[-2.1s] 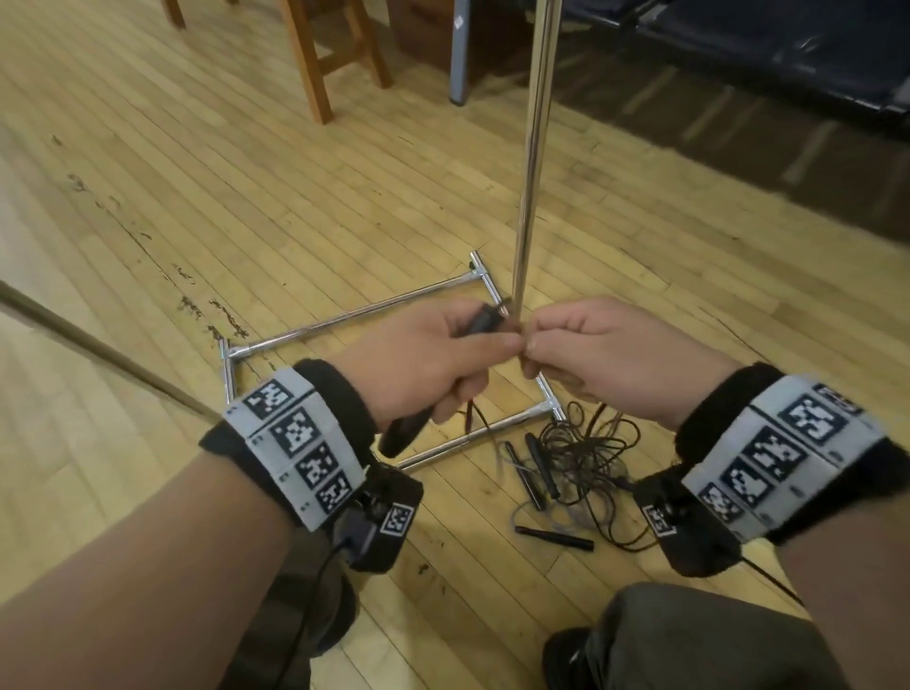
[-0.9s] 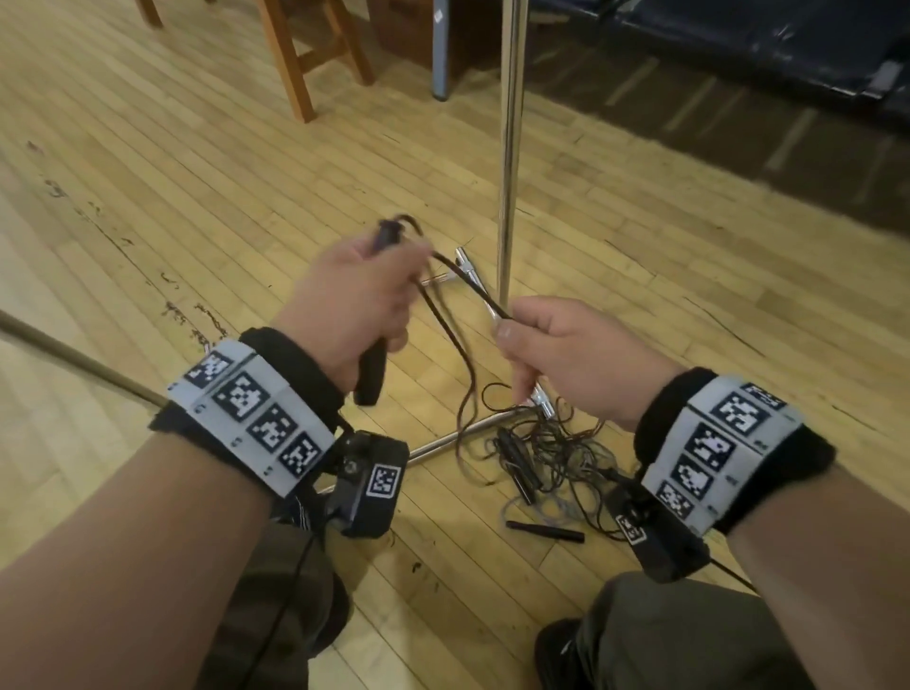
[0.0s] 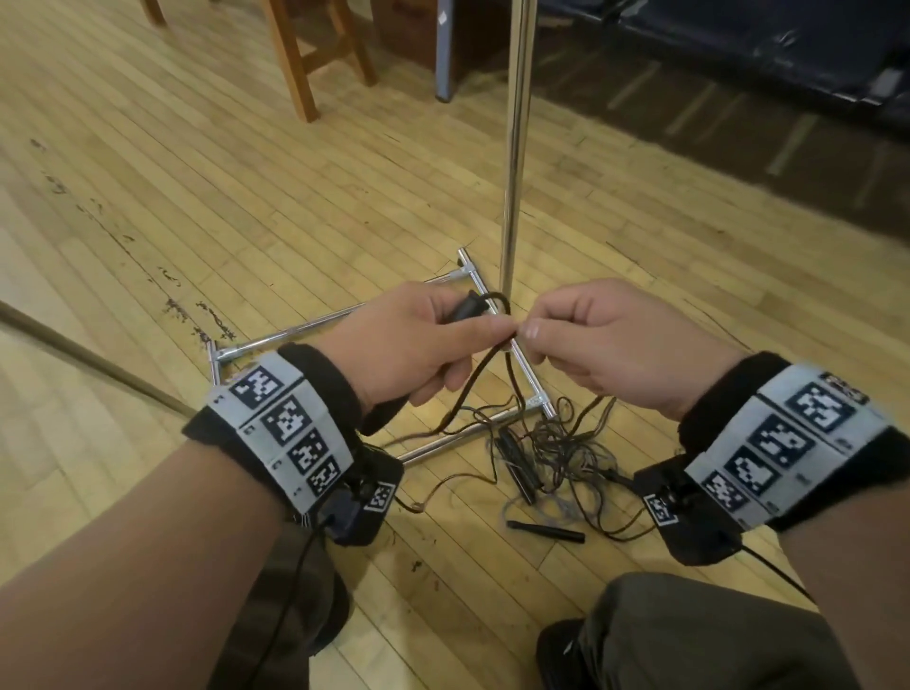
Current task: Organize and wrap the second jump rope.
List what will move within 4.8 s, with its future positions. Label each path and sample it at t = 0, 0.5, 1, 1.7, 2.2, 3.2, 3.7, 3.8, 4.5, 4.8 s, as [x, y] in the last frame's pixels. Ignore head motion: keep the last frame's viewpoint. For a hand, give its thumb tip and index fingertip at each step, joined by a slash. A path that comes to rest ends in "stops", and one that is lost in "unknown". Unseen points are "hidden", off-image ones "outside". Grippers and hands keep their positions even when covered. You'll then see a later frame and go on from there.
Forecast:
black jump rope with thick handles: [466, 349] [351, 283] [465, 344] [452, 349] [403, 316] [390, 315] [483, 358] [488, 357] [467, 371] [462, 364]
left hand: [513, 321]/[503, 343] [306, 209]/[315, 226] [522, 332]/[507, 357] [488, 320]/[496, 308] [397, 249]/[385, 264] [392, 252]/[390, 271] [519, 351]/[510, 338] [531, 358]/[521, 334] [516, 351]/[510, 352] [491, 376]/[495, 371]
right hand: [525, 328]/[534, 364] [578, 350]/[604, 385] [522, 335]/[534, 372] [552, 339]/[572, 383] [584, 356]/[602, 387] [587, 353]/[602, 383] [542, 308]/[534, 333] [538, 302]/[529, 324] [546, 331]/[531, 281] [502, 364]/[498, 374]

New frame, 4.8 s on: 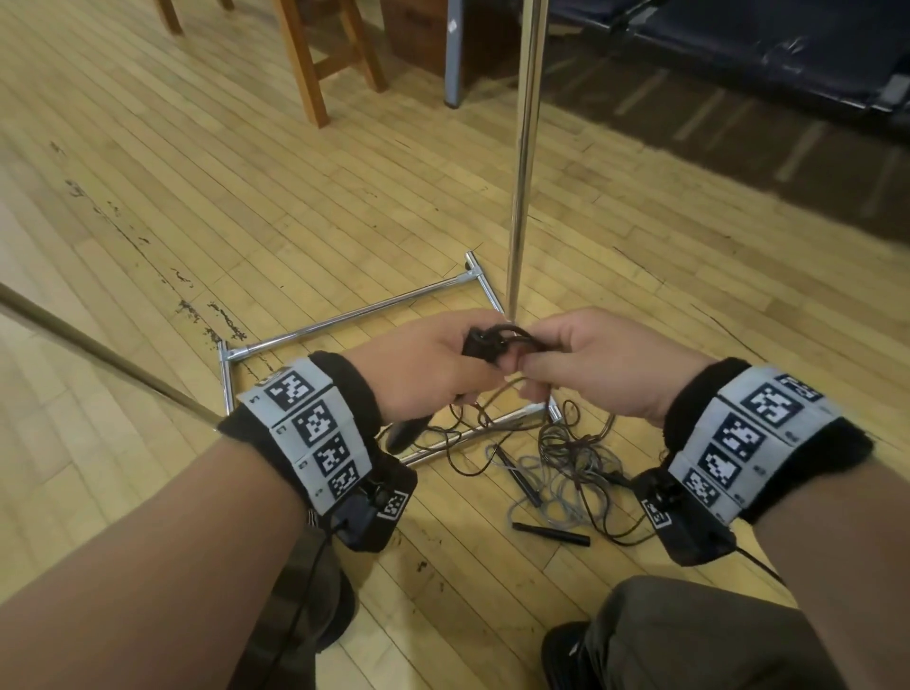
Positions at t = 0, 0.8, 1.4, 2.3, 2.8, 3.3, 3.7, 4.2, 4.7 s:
black jump rope with thick handles: [472, 363] [464, 304] [485, 392] [504, 382] [473, 387] [519, 347] [479, 383] [543, 416] [464, 395]
left hand: [500, 375]/[504, 370] [455, 254]/[427, 226] [503, 451]/[482, 404] [487, 434]/[503, 396] [450, 412]/[462, 382] [503, 400]/[518, 357] [459, 407]/[468, 379] [506, 456]/[532, 417] [443, 422]/[457, 399]
right hand: [511, 364]/[506, 373] [489, 299]/[471, 331] [472, 365]/[497, 389] [532, 334]/[535, 370] [507, 383]/[512, 401] [523, 339]/[521, 371] [501, 407]/[512, 424] [534, 347]/[542, 369] [485, 417]/[503, 440]

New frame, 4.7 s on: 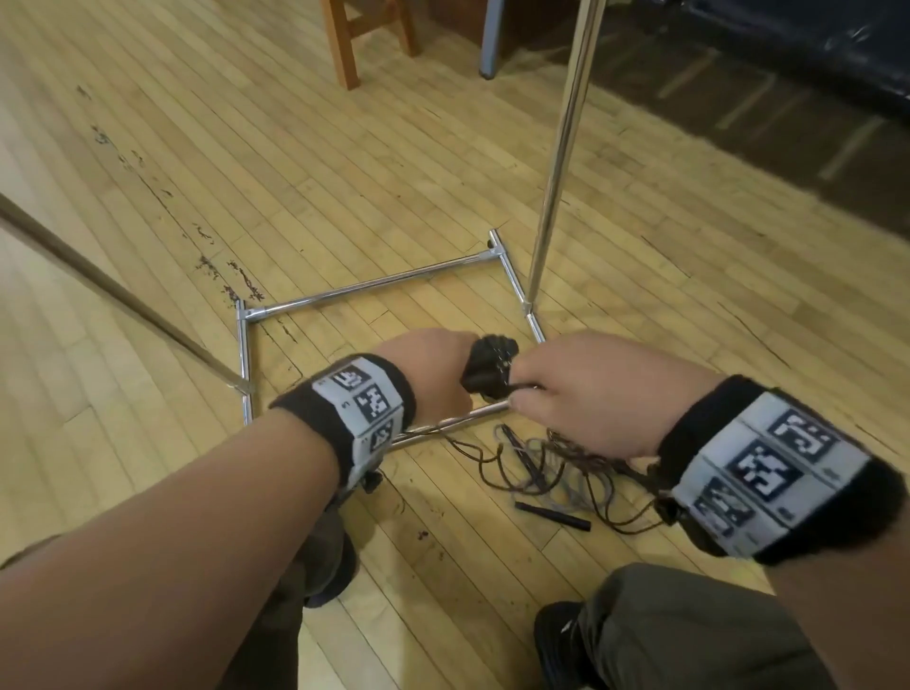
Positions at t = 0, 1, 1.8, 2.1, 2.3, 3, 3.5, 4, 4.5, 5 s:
black jump rope with thick handles: [489, 367] [506, 401] [476, 315] [541, 431] [542, 447] [507, 299] [507, 300] [542, 422] [493, 367] [505, 344]
left hand: [464, 393]/[479, 372] [491, 415]/[502, 404] [458, 345]/[447, 342] [500, 433]/[512, 424] [510, 438]/[523, 430] [549, 353]/[537, 316] [525, 352]/[527, 317] [542, 454]/[536, 436] [497, 382]/[495, 384] [537, 335]/[527, 349]
right hand: [512, 390]/[527, 414] [514, 403]/[533, 418] [482, 388]/[508, 415] [515, 408]/[539, 398] [515, 420]/[514, 383] [525, 295]/[529, 355] [542, 321]/[561, 368] [560, 398]/[561, 405] [504, 370]/[522, 393] [536, 380]/[555, 410]

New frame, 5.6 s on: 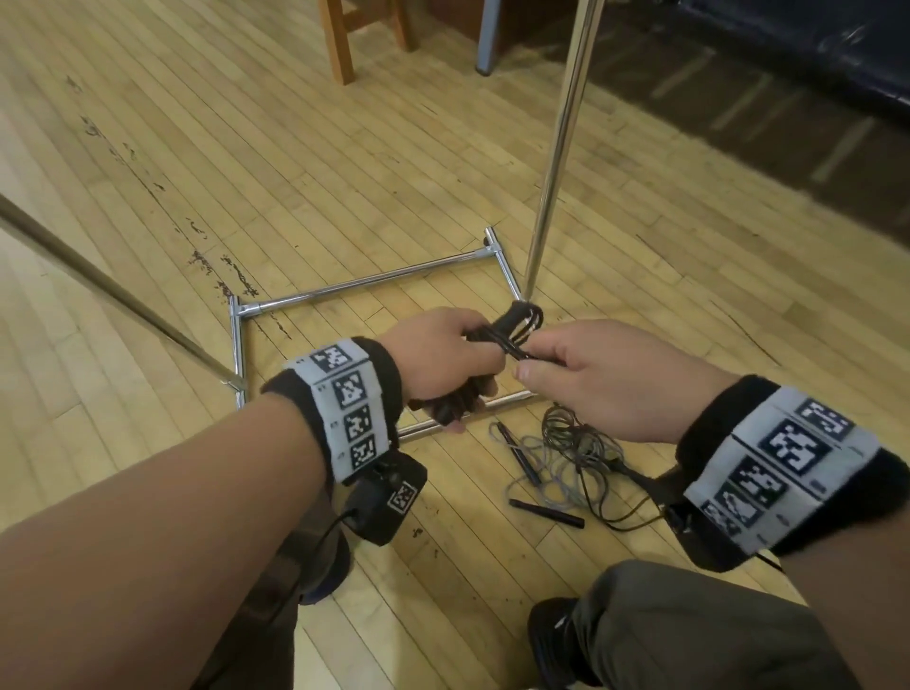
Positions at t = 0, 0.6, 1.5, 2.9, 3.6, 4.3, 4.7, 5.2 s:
black jump rope with thick handles: [481, 364] [538, 446] [535, 430] [494, 354] [505, 354] [507, 343] [517, 335] [530, 343]
left hand: [496, 362]/[498, 358] [551, 456]/[551, 452] [571, 435]/[557, 434] [518, 311]/[523, 334] [533, 313]/[538, 330] [531, 293]/[539, 320] [536, 279]/[545, 313] [548, 288]/[560, 321]
right hand: [514, 367]/[542, 395] [551, 390]/[568, 402] [562, 391]/[563, 400] [574, 337]/[544, 327] [598, 248]/[604, 233] [564, 297]/[562, 275] [582, 294]/[569, 267] [582, 290]/[583, 276]

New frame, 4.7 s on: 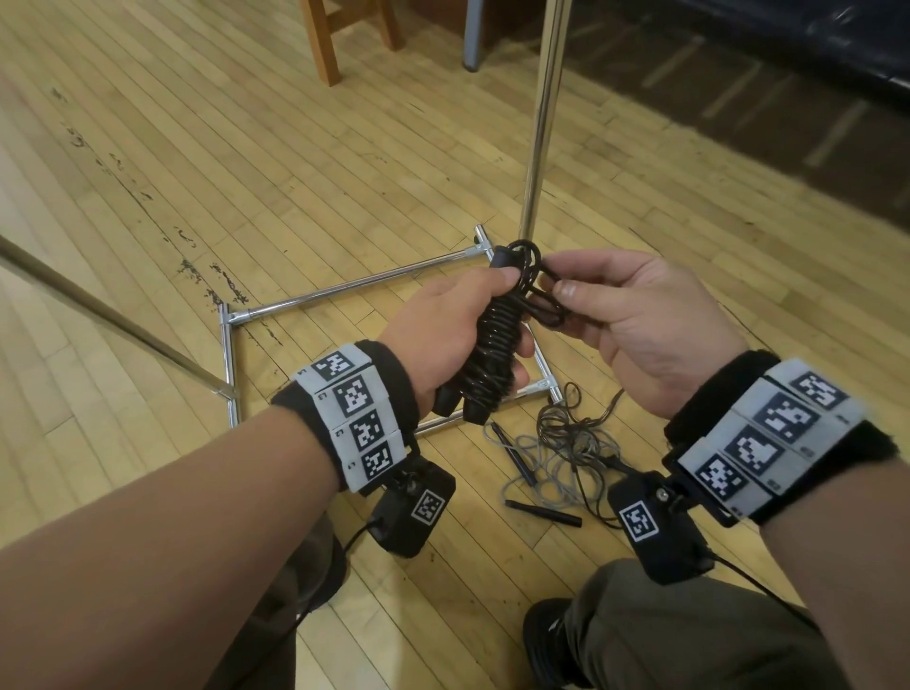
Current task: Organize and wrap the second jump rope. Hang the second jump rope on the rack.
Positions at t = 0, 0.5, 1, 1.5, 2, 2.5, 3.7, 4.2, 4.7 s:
black jump rope with thick handles: [495, 337] [506, 345] [508, 345] [476, 374] [477, 351] [463, 384] [448, 262] outside outside
left hand: [512, 280]/[523, 313] [524, 288]/[539, 321] [514, 279]/[532, 320] [505, 312]/[508, 344] [511, 340]/[486, 344] [516, 364]/[506, 347] [464, 20]/[457, 64] unknown
right hand: [560, 293]/[546, 266] [560, 289]/[559, 275] [546, 300]/[559, 241] [522, 308]/[514, 301] [552, 253]/[544, 268] [505, 296]/[488, 294] [481, 6]/[457, 27] unknown

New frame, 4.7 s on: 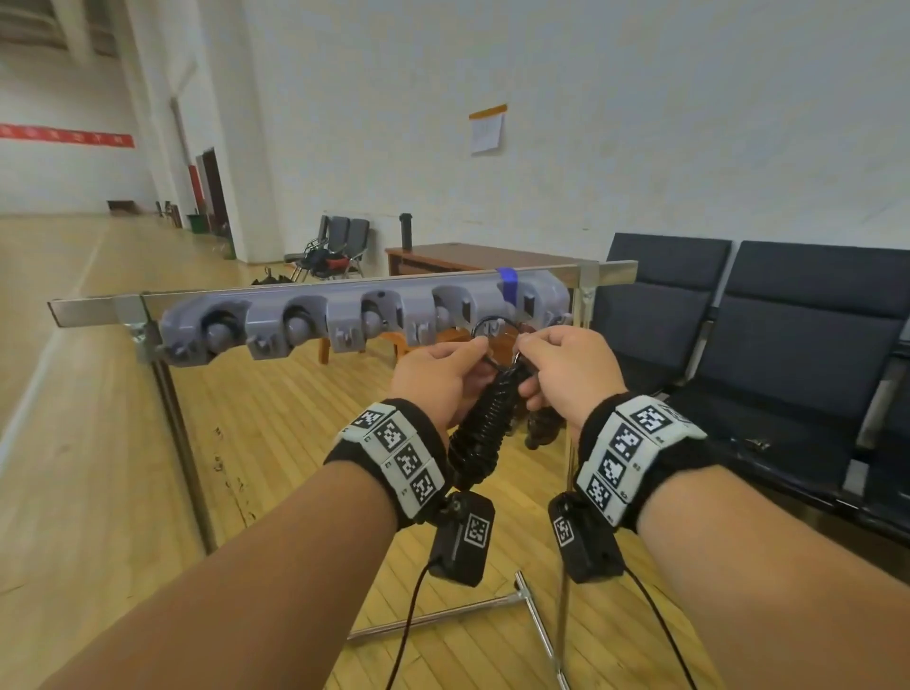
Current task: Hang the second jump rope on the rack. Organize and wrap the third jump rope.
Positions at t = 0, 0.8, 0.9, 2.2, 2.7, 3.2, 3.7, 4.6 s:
left hand: [481, 341]/[492, 356] [539, 547]/[543, 561] [574, 637]/[579, 651] outside outside outside outside [626, 650]/outside
right hand: [525, 333]/[515, 349] [579, 501]/[558, 484] [594, 578]/[574, 566] outside outside outside outside outside

